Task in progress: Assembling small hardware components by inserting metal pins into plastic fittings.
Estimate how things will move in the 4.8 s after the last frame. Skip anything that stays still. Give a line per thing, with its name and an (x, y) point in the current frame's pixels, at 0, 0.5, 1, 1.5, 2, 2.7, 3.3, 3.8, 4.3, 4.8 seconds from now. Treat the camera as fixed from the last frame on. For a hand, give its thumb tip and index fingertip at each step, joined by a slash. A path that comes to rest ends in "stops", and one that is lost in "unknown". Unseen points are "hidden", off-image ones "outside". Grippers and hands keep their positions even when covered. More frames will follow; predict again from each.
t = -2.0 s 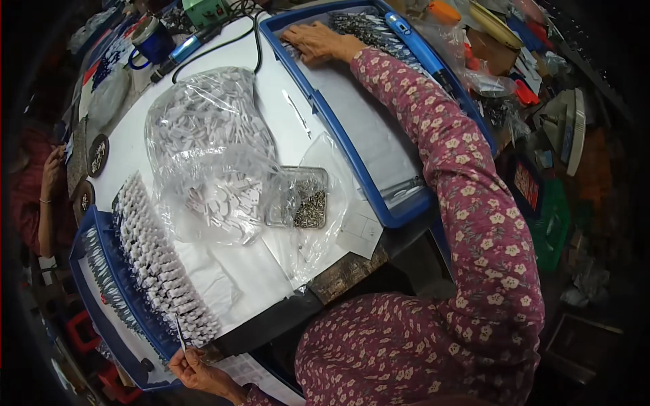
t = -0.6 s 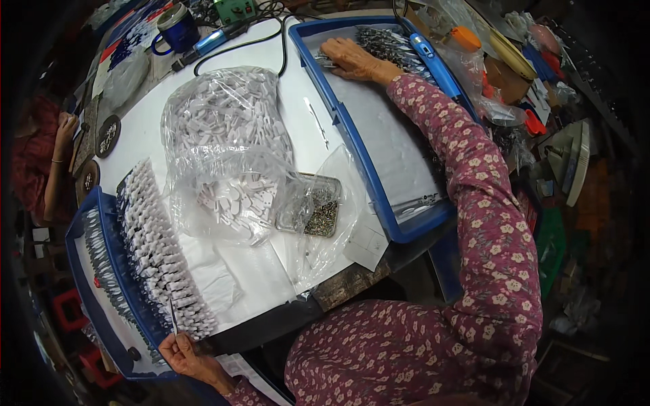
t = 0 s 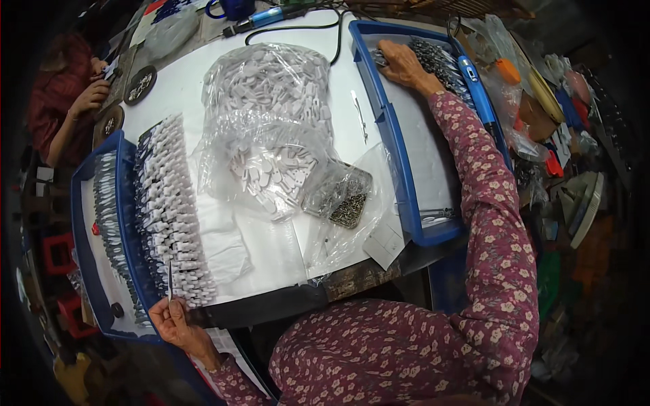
silver compass leg with needle tip: (170, 284) (166, 288) (161, 286) (167, 281) (168, 283) (162, 301) (158, 308) (162, 308) (181, 314) (196, 306)
bunch of silver metal compass legs: (380, 58) (390, 24) (411, 100) (416, 173) (410, 177) (427, 166) stops
left hand: (171, 302)/(170, 303) (168, 305)/(166, 307) (165, 304)/(163, 302) (171, 302)/(170, 301) (171, 302)/(170, 302) (169, 320)/(165, 316) (167, 323)/(163, 320) (170, 327)/(166, 324) (186, 332)/(182, 327) (198, 320)/(194, 317)
right hand: (384, 65)/(382, 52) (383, 35)/(390, 20) (412, 106)/(412, 91) (423, 172)/(414, 160) (412, 172)/(403, 163) (436, 207)/(438, 189) (438, 218)/(440, 206) (434, 221)/(439, 215) (445, 215)/(443, 209) (447, 210)/(436, 207)

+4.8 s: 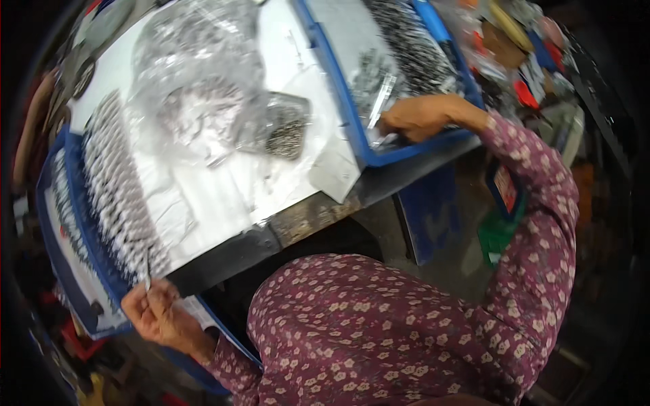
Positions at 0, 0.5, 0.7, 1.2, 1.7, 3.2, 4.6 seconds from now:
silver compass leg with needle tip: (147, 274) (184, 247) (188, 246) (202, 237) (201, 250) (224, 337) (242, 277)
silver compass leg with dark tip: hidden (396, 92) (388, 81) (372, 59) hidden (217, 267) (252, 278)
left hand: (151, 289)/(148, 287) (175, 273)/(170, 272) (180, 271)/(176, 269) (194, 258)/(189, 256) (197, 270)/(193, 270) (200, 333)/(202, 323) (218, 260)/(221, 254)
right hand: (410, 136)/(397, 134) (420, 100)/(407, 89) (414, 77)/(402, 65) (385, 51)/(377, 53) (390, 50)/(382, 49) (231, 272)/(218, 268) (235, 271)/(218, 240)

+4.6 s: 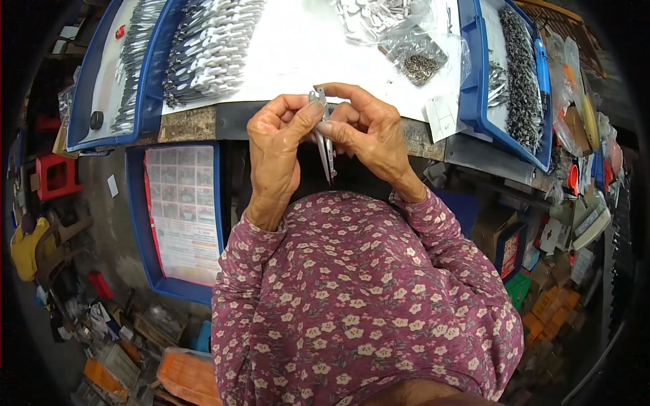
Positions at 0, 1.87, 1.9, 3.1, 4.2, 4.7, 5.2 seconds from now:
silver compass leg with needle tip: (321, 140) (321, 164) (321, 163) (292, 128) (331, 118) (330, 123) (322, 164)
silver compass leg with dark tip: (329, 147) (326, 162) (326, 162) hidden (335, 119) (334, 123) hidden
white plastic compass head: hidden hidden hidden (352, 12) (362, 103) (361, 111) (344, 159)
left hand: (315, 104)/(315, 105) (337, 131)/(336, 130) (338, 131)/(336, 131) (333, 127)/(331, 126) (335, 121)/(331, 114) (335, 127)/(331, 124) (330, 167)/(326, 158)
right hand: (321, 126)/(322, 92) (342, 131)/(332, 119) (344, 131)/(333, 120) (348, 23)/(351, 14) (370, 106)/(365, 90) (369, 116)/(366, 98) (353, 165)/(347, 148)

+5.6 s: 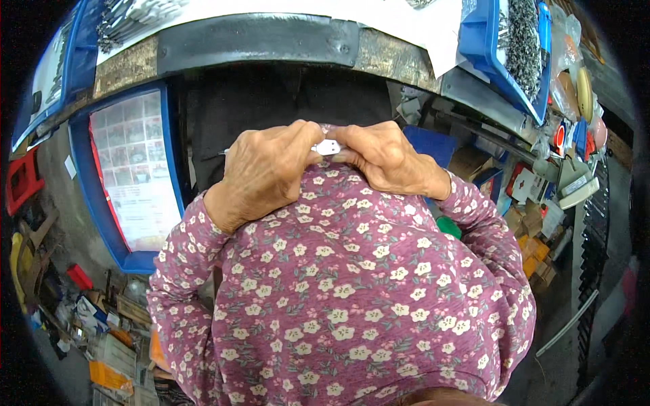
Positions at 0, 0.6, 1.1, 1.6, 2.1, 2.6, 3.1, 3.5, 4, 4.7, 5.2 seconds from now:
silver compass leg with needle tip: hidden hidden hidden hidden hidden hidden (324, 132) (311, 107) (292, 73) hidden hidden
white plastic compass head: (327, 148) (328, 152) (328, 153) (325, 148) (332, 147) (335, 152) (344, 126) (344, 92) (328, 54) (354, 13) (347, 4)
left hand: (317, 152)/(317, 138) (322, 160)/(318, 143) (321, 160)/(318, 146) (321, 153)/(315, 144) (321, 151)/(316, 145) (325, 155)/(319, 151) (331, 132)/(328, 125) (333, 102)/(332, 92) (320, 66)/(317, 58) (350, 23)/(347, 18) (350, 11)/(342, 5)
right hand: (338, 153)/(329, 132) (334, 163)/(327, 143) (338, 160)/(337, 151) (331, 159)/(326, 139) (339, 156)/(327, 136) (342, 160)/(332, 142) (364, 129)/(352, 116) (433, 17)/(430, 11) outside outside (376, 1)/outside

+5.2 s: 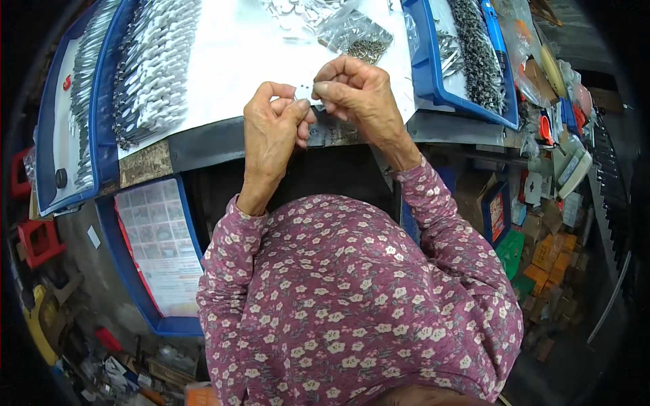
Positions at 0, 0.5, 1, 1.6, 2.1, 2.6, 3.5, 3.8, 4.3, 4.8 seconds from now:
white plastic compass head: (303, 93) (305, 96) (319, 104) (331, 107) (323, 109) stops
left hand: (305, 99)/(300, 94) (307, 103)/(300, 100) (321, 112)/(314, 111) (331, 119)/(324, 116) (323, 117)/(315, 115) (322, 117)/(315, 115) (320, 117)/(311, 116) (320, 119)/(314, 117) (318, 120)/(314, 116) (323, 123)/(316, 120)
right hand: (323, 85)/(320, 81) (316, 87)/(317, 81) (326, 99)/(330, 76) (339, 102)/(333, 86) (358, 55)/(356, 50) (366, 49)/(365, 47) (333, 100)/(335, 98) (332, 103)/(334, 100) (335, 104)/(340, 102) (327, 98)/(319, 99)

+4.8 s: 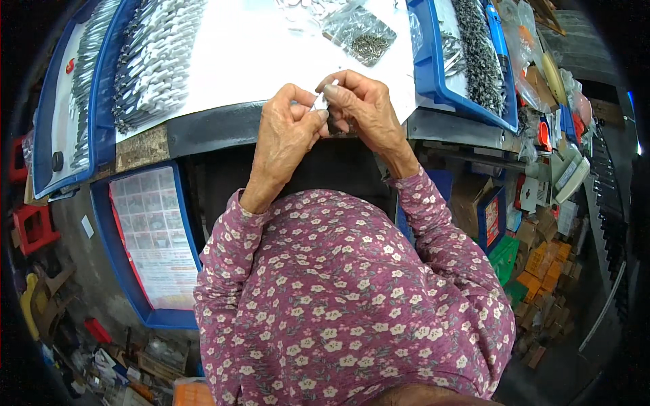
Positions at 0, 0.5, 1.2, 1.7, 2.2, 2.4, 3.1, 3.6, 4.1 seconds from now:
silver compass leg with needle tip: hidden hidden (317, 129) (312, 132) (311, 132) (310, 133) (307, 130) (293, 104) hidden
silver compass leg with dark tip: hidden hidden (323, 127) (319, 129) (315, 132) (314, 133) (311, 130) (301, 109) hidden
white plastic compass head: (322, 100) (327, 95) (333, 110) (331, 112) (328, 111) (327, 110) (321, 110) (305, 102) (278, 58)
left hand: (324, 114)/(318, 111) (326, 100)/(319, 108) (323, 104)/(321, 113) (324, 103)/(319, 116) (318, 102)/(318, 113) (317, 102)/(316, 115) (315, 102)/(314, 115) (306, 102)/(309, 99) (269, 73)/(267, 41)
right hand: (330, 89)/(321, 90) (334, 89)/(325, 91) (341, 91)/(332, 96) (336, 93)/(327, 100) (337, 95)/(327, 98) (335, 96)/(326, 99) (329, 93)/(319, 94) (326, 112)/(306, 95) (297, 60)/(290, 46)

